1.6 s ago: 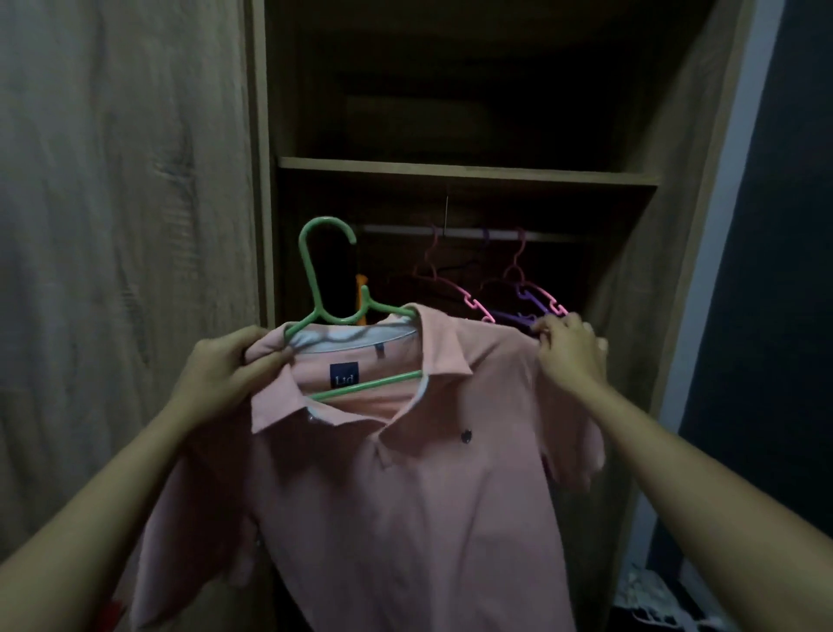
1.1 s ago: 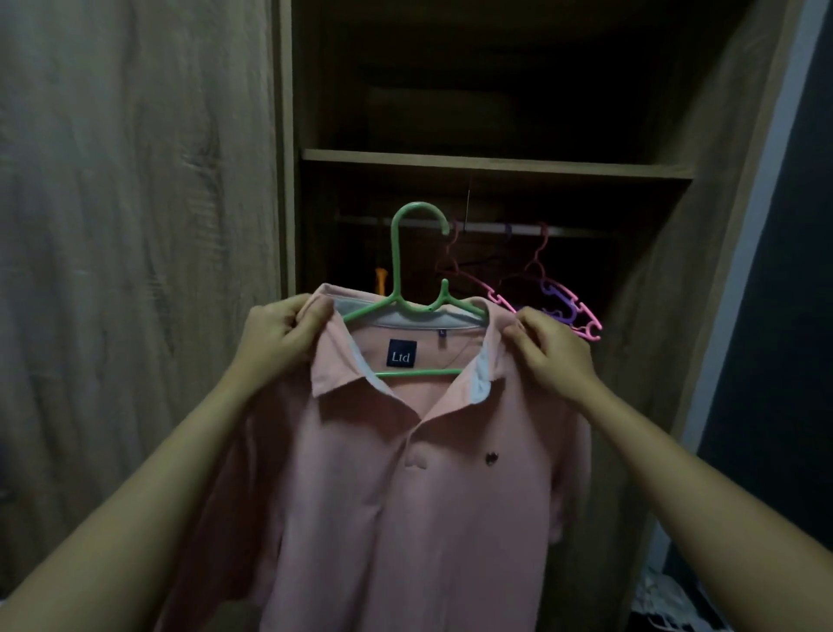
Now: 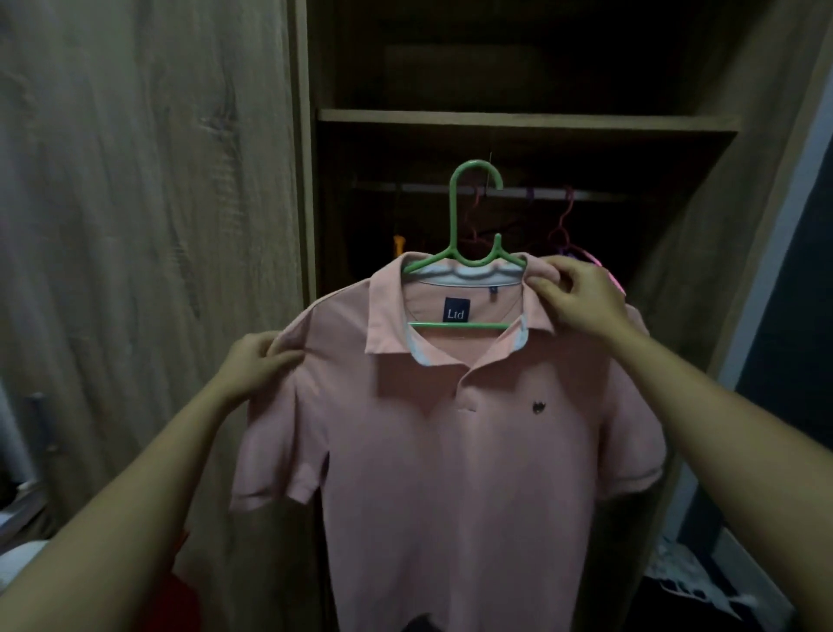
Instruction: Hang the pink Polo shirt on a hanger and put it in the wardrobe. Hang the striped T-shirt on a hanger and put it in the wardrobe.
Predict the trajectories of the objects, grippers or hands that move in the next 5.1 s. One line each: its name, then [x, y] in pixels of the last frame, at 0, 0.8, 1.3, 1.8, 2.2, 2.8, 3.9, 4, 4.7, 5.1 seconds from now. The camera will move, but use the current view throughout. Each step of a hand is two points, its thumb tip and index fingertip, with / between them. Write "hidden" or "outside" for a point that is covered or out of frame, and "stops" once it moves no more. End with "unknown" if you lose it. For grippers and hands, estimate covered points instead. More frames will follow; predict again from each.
pink polo shirt: [456, 456] [455, 462] [422, 477] [479, 396] [464, 341] [440, 328] [448, 358] stops
green hanger: [465, 261] [449, 280] [467, 284] [467, 262] [446, 229] [435, 214] hidden hidden hidden hidden
white and navy striped T-shirt: hidden hidden hidden hidden hidden hidden [189, 439] [189, 439] outside outside
orange shirt: [398, 245] [398, 245] [398, 245] [395, 361] [392, 339] [395, 325] [381, 375] stops
left hand: [307, 355]/[296, 355] [373, 351]/[357, 352] [433, 361]/[414, 361] [413, 272]/[405, 269] [383, 270]/[370, 257] [397, 264]/[392, 257] [307, 281]/[307, 287] [256, 316]/[257, 325] outside outside
right hand: [528, 276]/[528, 259] [507, 295]/[509, 295] [445, 287]/[442, 310] [462, 278]/[451, 281] [450, 240]/[443, 247] [422, 235]/[426, 238] [369, 266]/[358, 249] [329, 295]/[316, 280] [41, 557]/[78, 524] [11, 545]/outside

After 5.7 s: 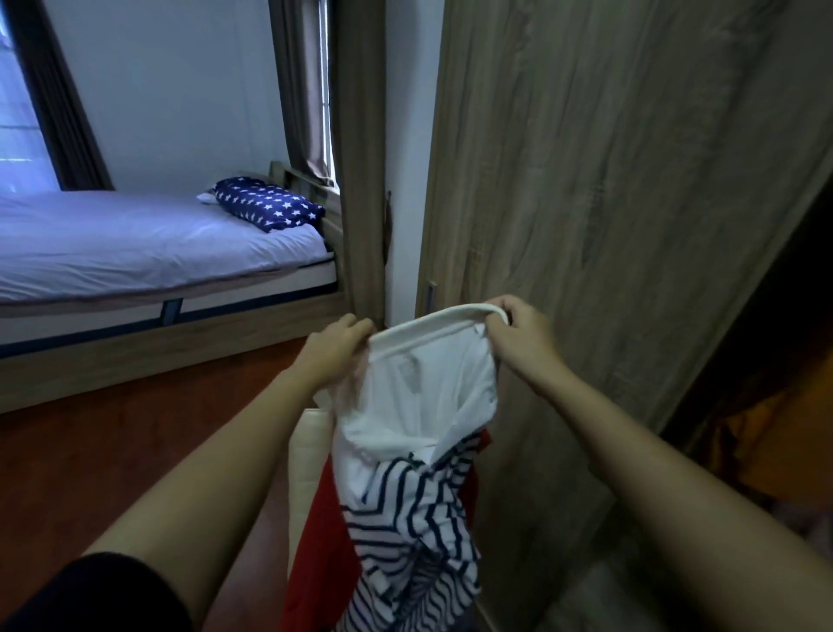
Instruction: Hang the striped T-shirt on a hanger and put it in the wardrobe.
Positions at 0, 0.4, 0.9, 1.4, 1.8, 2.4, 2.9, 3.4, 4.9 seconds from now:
white and navy striped T-shirt: [410, 476] outside outside outside outside hidden hidden outside hidden
left hand: [370, 345]/[370, 339] [380, 304]/[383, 298] [440, 367]/[471, 351] [572, 331]/[582, 331] [689, 336]/[706, 329] outside outside outside outside
right hand: [493, 317]/[479, 315] [576, 351]/[536, 350] [812, 382]/[776, 347] outside outside outside unknown

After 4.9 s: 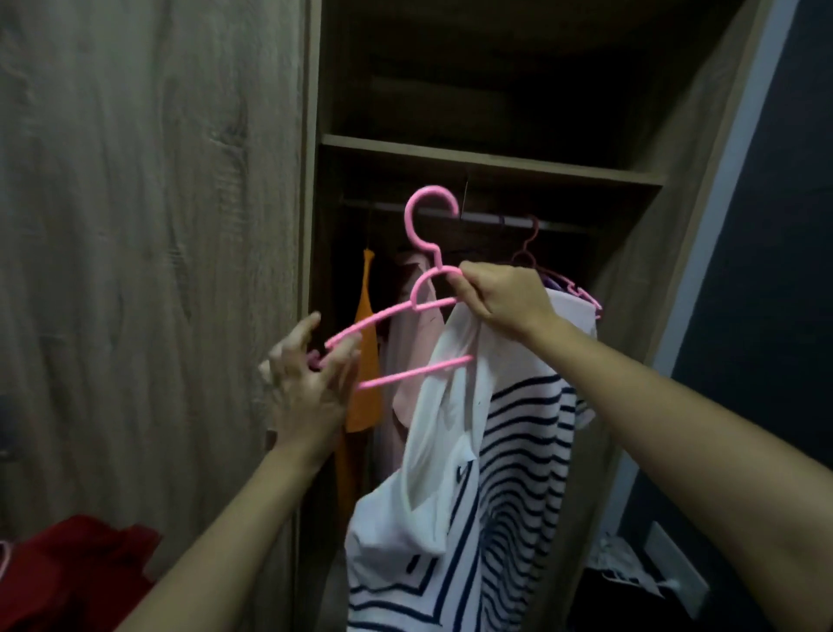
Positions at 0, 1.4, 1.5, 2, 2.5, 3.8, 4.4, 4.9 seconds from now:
white and navy striped T-shirt: [482, 476] [476, 476] [483, 480] [506, 470] [508, 480] [477, 456] [473, 455] [465, 466]
pink hanger: [423, 319] [505, 335] [509, 339] [538, 328] [526, 324] [488, 298] [479, 300] [491, 313]
left hand: [355, 364]/[353, 340] [448, 342]/[443, 337] [437, 324]/[439, 334] [423, 376]/[413, 353] [438, 345]/[420, 343] [421, 310]/[406, 305] [423, 307]/[421, 297] [436, 311]/[433, 294]
right hand: [452, 277]/[468, 291] [521, 310]/[534, 331] [528, 316]/[535, 334] [557, 305]/[553, 322] [545, 298]/[538, 310] [570, 307]/[564, 306] [569, 300]/[557, 286] [531, 310]/[523, 312]

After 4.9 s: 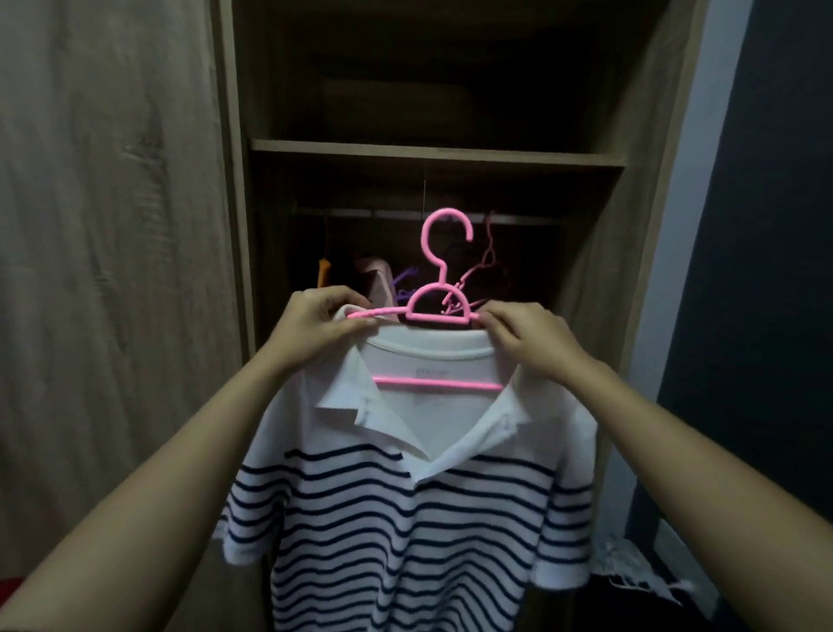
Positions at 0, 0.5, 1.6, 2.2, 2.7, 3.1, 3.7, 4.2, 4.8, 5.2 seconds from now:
pink polo shirt: [379, 284] [379, 284] [379, 284] [381, 363] [355, 345] [358, 298] [373, 292] [434, 280] stops
green hanger: hidden hidden [363, 235] [371, 239] [369, 243] [369, 238] [371, 242] [381, 242] stops
white and navy striped T-shirt: [416, 495] [455, 491] [382, 482] [437, 423] [393, 369] [386, 331] [391, 344] [412, 366] [425, 328] [425, 328]
pink hanger: [439, 319] [470, 294] [441, 302] [432, 323] [396, 269] [401, 228] [399, 243] [405, 253] stops
pink hanger: [482, 268] [482, 268] [482, 268] [482, 268] [482, 268] [482, 268] [482, 268] [478, 238] [498, 235] [518, 238]
purple hanger: [406, 278] [406, 278] [406, 278] [406, 278] [406, 278] [406, 278] [406, 278] [406, 278] [467, 263] [521, 283]
left hand: [375, 322]/[373, 303] [317, 403]/[315, 391] [415, 364]/[394, 373] [398, 306]/[396, 295] [347, 310]/[344, 302] [351, 300]/[351, 296] [360, 286]/[351, 277] [428, 292]/[413, 261] [471, 292]/[458, 280] [514, 311]/[506, 294]
right hand: [483, 312]/[476, 316] [522, 282]/[510, 291] [406, 305]/[410, 321] [421, 335]/[418, 324] [390, 283]/[381, 289] [391, 253]/[389, 261] [394, 260]/[396, 262] [472, 281]/[501, 262] [498, 261]/[507, 261] [503, 275]/[510, 273]

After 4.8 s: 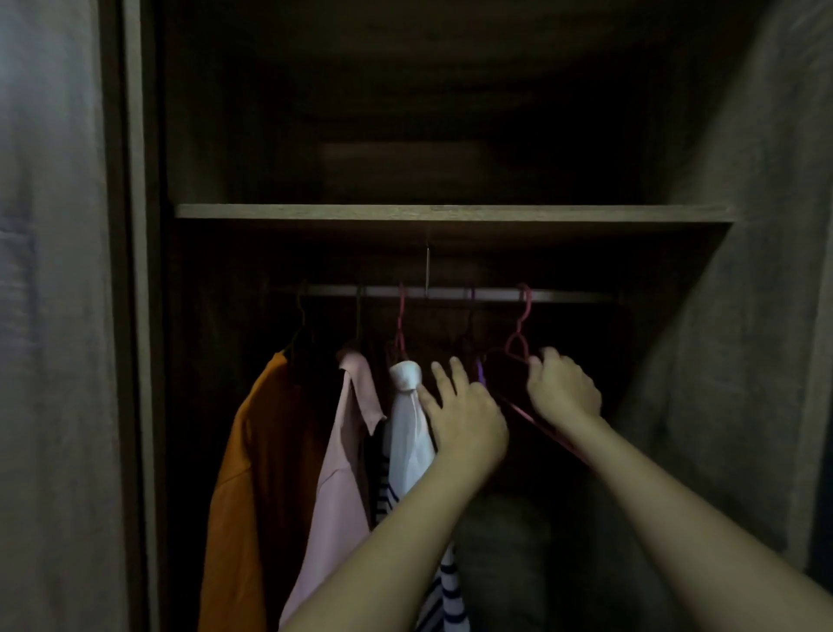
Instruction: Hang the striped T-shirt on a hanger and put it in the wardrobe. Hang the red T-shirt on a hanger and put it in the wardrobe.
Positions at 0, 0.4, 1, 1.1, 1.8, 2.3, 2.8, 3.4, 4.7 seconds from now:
white and navy striped T-shirt: [416, 476] [416, 476] [444, 544] [437, 541] hidden hidden hidden hidden outside
pink hanger: [400, 349] [400, 349] [417, 349] [416, 346] hidden hidden hidden hidden [408, 345]
pink hanger: [525, 371] [561, 375] [554, 371] [546, 359] hidden hidden hidden hidden [559, 379]
purple hanger: [479, 371] [570, 401] [558, 395] hidden hidden hidden hidden hidden [582, 521]
left hand: [491, 405]/[472, 384] [560, 441]/[545, 407] [446, 393]/[414, 357] [428, 378]/[405, 352] outside outside unknown
right hand: [530, 356]/[544, 354] [539, 375]/[550, 370] [568, 375]/[575, 347] [541, 360]/[546, 329] outside outside outside outside outside

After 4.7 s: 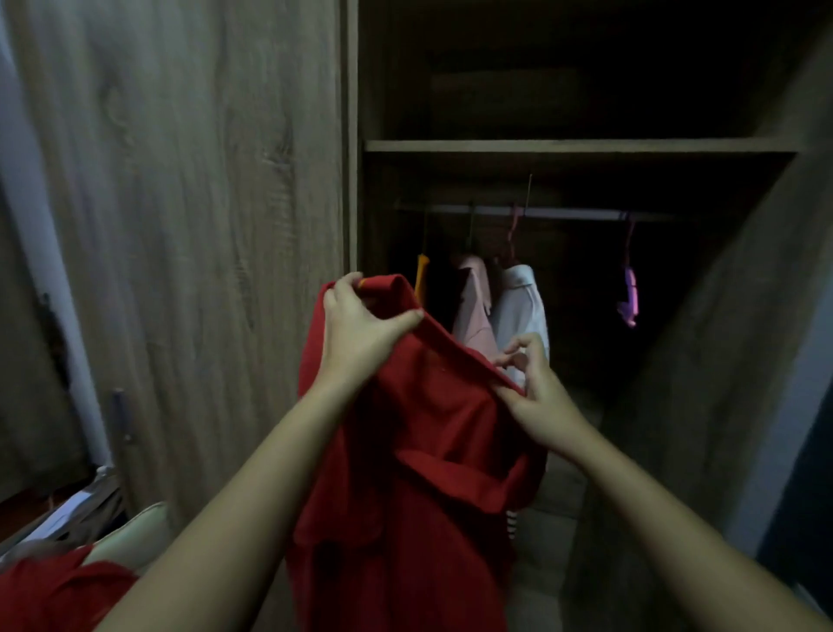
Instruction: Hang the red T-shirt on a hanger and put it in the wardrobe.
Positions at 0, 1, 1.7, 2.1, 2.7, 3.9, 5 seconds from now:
purple hanger: [629, 293] [629, 293] [629, 293] [629, 293] [673, 290] [528, 303] [470, 355]
red T-shirt: [410, 469] [457, 497] [490, 486] [586, 493] [671, 424] [607, 508] [569, 555]
left hand: [421, 312]/[367, 281] [363, 332]/[381, 313] [410, 344]/[442, 342] [551, 301]/[560, 291] [672, 265]/[649, 282] [458, 310]/[454, 321] [479, 516]/[484, 474]
right hand: [487, 388]/[494, 364] [572, 340]/[534, 333] [649, 359]/[602, 339] [657, 343]/[621, 325] [714, 338]/[678, 319] [647, 397]/[625, 356] [524, 312]/[536, 308]

